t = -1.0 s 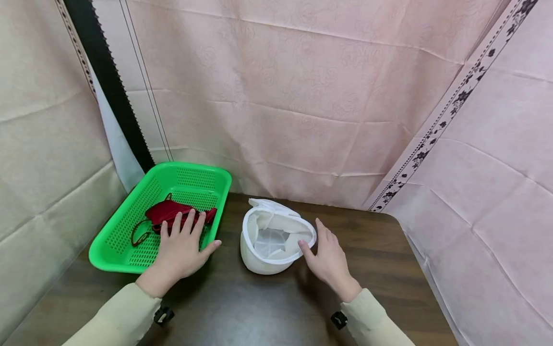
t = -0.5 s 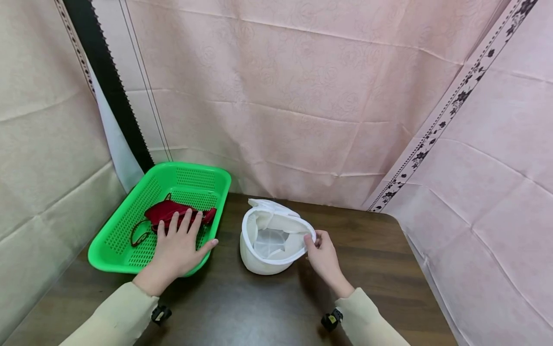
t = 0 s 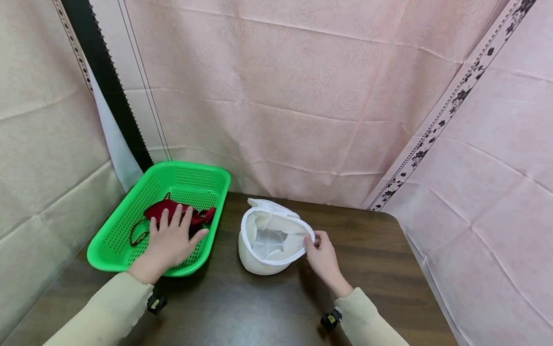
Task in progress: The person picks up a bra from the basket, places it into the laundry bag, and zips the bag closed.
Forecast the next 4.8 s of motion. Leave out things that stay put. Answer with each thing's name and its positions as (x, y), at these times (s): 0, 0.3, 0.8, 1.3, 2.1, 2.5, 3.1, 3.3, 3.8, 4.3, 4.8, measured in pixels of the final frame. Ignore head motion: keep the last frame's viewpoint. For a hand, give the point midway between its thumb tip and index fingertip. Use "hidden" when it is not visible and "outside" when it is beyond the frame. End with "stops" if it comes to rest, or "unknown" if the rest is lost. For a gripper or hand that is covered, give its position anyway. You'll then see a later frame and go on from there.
dark red bra: (175, 211) (175, 211) (184, 217) (183, 219) (183, 221) (183, 216) (185, 206) (188, 203) (193, 195) (203, 183) (211, 165)
left hand: (196, 219) (189, 217) (183, 217) (171, 214) (167, 218) (162, 214) (159, 205) (160, 201) (167, 193) (175, 183) (187, 167)

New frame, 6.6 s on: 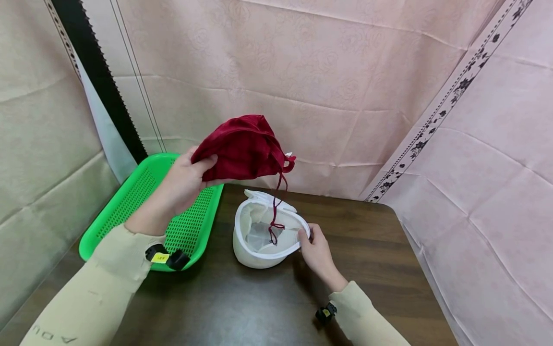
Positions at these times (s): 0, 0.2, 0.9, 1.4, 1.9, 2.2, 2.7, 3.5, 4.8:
dark red bra: (243, 149) (240, 154) (241, 172) (246, 191) (252, 202) (255, 209) (260, 218) (270, 231) (265, 229)
left hand: (218, 150) (217, 155) (218, 175) (222, 188) (227, 195) (230, 199) (239, 205) (255, 221) (246, 211)

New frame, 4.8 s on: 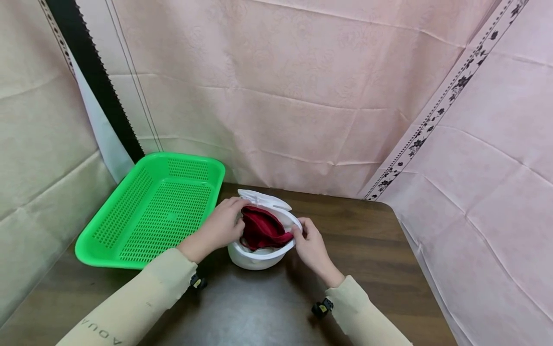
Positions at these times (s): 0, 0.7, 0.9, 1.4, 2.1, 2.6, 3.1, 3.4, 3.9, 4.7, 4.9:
left hand: (244, 210) (233, 208) (233, 209) (233, 208) (225, 198) (228, 202) (230, 203) (231, 200) (238, 190) (248, 192) (248, 194)
right hand: (290, 225) (291, 225) (290, 225) (292, 224) (305, 214) (305, 217) (305, 216) (306, 215) (305, 207) (296, 203) (294, 203)

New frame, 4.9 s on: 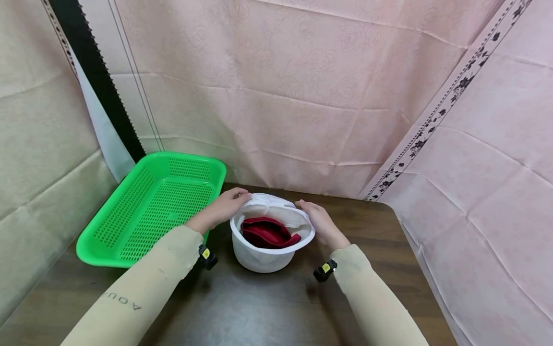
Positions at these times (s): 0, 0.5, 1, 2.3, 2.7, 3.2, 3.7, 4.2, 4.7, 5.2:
white mesh laundry bag: (269, 237) (269, 236) (269, 233) (270, 227) (270, 226) (270, 227) (270, 226) (270, 228) stops

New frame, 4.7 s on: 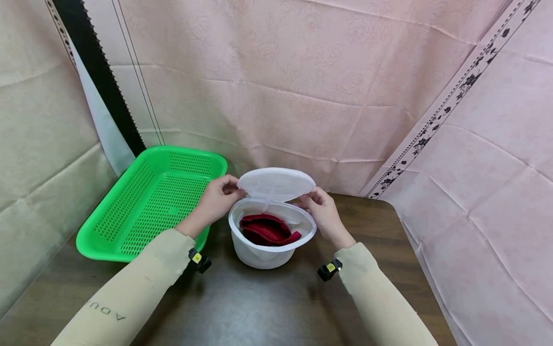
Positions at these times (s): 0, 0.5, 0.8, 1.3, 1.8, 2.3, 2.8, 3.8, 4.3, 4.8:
white mesh laundry bag: (270, 227) (271, 229) (270, 229) (269, 231) (269, 233) (269, 237) (268, 241) (266, 245) (263, 251) (262, 254)
left hand: (243, 190) (242, 188) (243, 195) (242, 198) (246, 206) (249, 212) (250, 215) (264, 208) (269, 214) (269, 215)
right hand: (298, 194) (299, 197) (299, 197) (300, 200) (297, 209) (293, 209) (283, 206) (281, 209) (275, 213) (275, 213)

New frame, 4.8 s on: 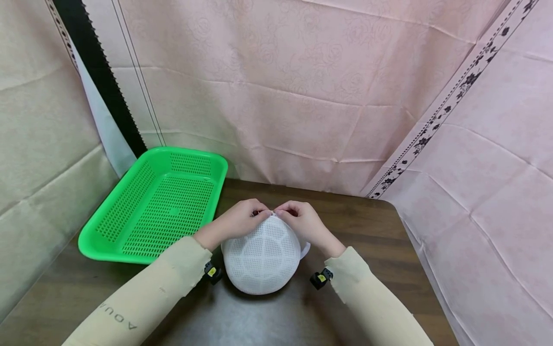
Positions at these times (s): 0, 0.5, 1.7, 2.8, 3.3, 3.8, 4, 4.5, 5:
left hand: (269, 215) (267, 219) (262, 214) (255, 211) (254, 210) (251, 207) stops
right hand: (275, 213) (273, 216) (279, 213) (285, 212) (287, 211) (291, 212) (292, 213) (288, 218) (287, 219)

